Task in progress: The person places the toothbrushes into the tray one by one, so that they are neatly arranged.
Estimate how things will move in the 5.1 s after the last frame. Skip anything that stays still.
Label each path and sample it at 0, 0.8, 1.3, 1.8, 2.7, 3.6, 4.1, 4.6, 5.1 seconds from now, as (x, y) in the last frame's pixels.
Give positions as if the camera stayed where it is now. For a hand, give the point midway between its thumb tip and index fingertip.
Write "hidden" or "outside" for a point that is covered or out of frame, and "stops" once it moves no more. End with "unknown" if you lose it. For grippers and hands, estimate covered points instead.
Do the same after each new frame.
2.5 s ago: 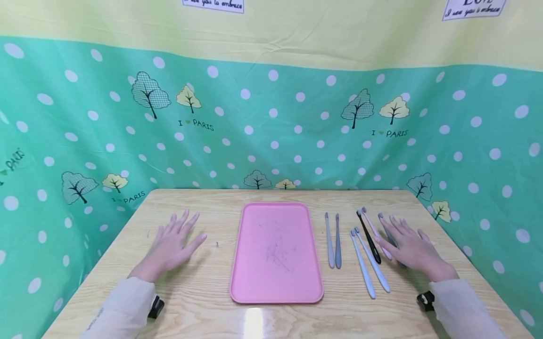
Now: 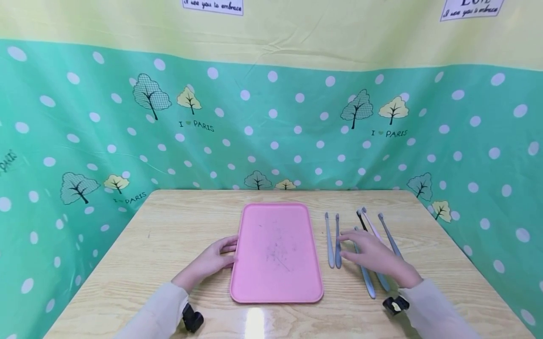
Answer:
light gray toothbrush: (329, 241) (329, 241) (328, 239) (325, 239) (320, 235) (285, 239) (266, 244) (253, 245) (247, 247)
right hand: (338, 247) (325, 253) (324, 251) (322, 247) (320, 244) (284, 249) (263, 255) (248, 257) (242, 256)

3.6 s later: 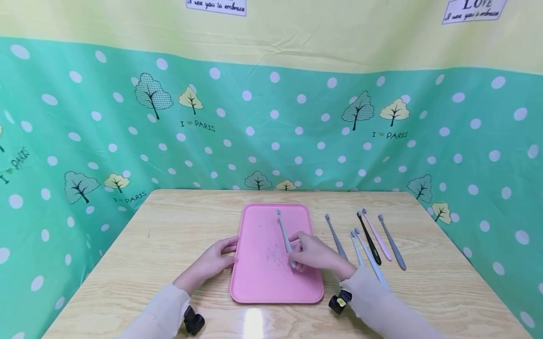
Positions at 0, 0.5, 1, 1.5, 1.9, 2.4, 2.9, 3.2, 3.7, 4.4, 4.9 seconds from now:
light gray toothbrush: (286, 239) (267, 244) (254, 245) (248, 247) stops
right hand: (285, 250) (264, 256) (249, 257) (242, 256) (240, 255) (240, 252) (241, 253) (246, 256) (263, 252) (296, 248) (321, 244)

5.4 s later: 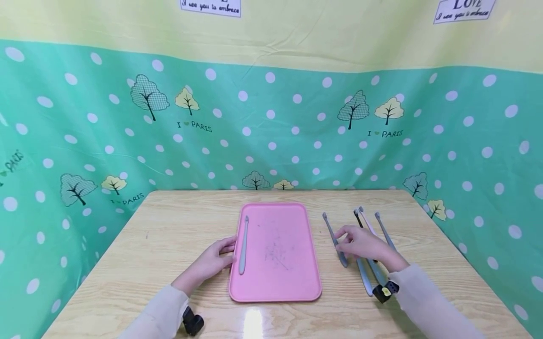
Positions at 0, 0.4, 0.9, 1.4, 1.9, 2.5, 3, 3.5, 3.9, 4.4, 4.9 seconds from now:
dark gray toothbrush: (335, 240) (335, 240) (335, 240) (333, 240) (331, 239) (328, 235) (318, 232) (303, 233) (286, 236) (269, 242) (259, 245)
right hand: (334, 245) (337, 249) (336, 250) (333, 251) (331, 249) (327, 244) (317, 241) (302, 243) (284, 248) (266, 254) (256, 258)

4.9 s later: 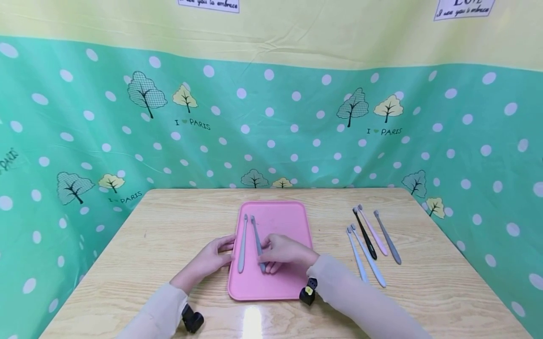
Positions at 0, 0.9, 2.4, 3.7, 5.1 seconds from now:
right hand: (255, 257) (249, 255) (247, 250) (256, 254) (315, 244)

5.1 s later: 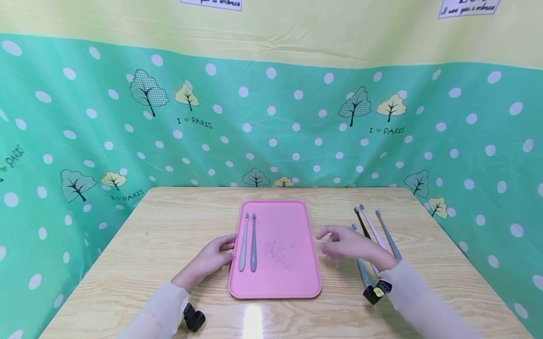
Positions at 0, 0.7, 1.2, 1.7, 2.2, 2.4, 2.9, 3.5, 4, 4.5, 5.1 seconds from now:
light blue toothbrush: (361, 261) (361, 261) (361, 261) (359, 260) (357, 259) (355, 259) (351, 257) (343, 251) (325, 247) (300, 243) (276, 242)
right hand: (317, 244) (349, 258) (360, 271) (359, 272) (356, 270) (354, 269) (351, 268) (343, 263) (325, 258) (300, 255) (275, 255)

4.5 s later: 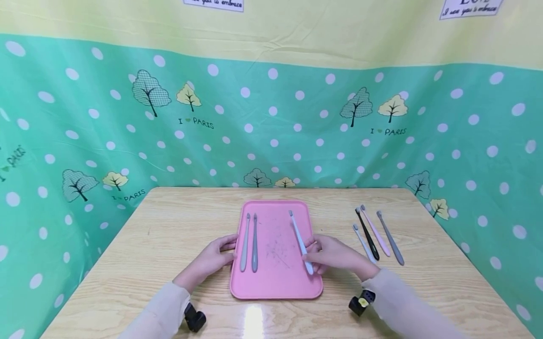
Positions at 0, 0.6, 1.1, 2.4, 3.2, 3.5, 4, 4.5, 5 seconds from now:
light blue toothbrush: (301, 243) (278, 243) (270, 243) (265, 242) stops
right hand: (302, 256) (276, 255) (267, 255) (261, 252) (261, 250) (262, 250) (271, 250) (291, 246) (314, 244)

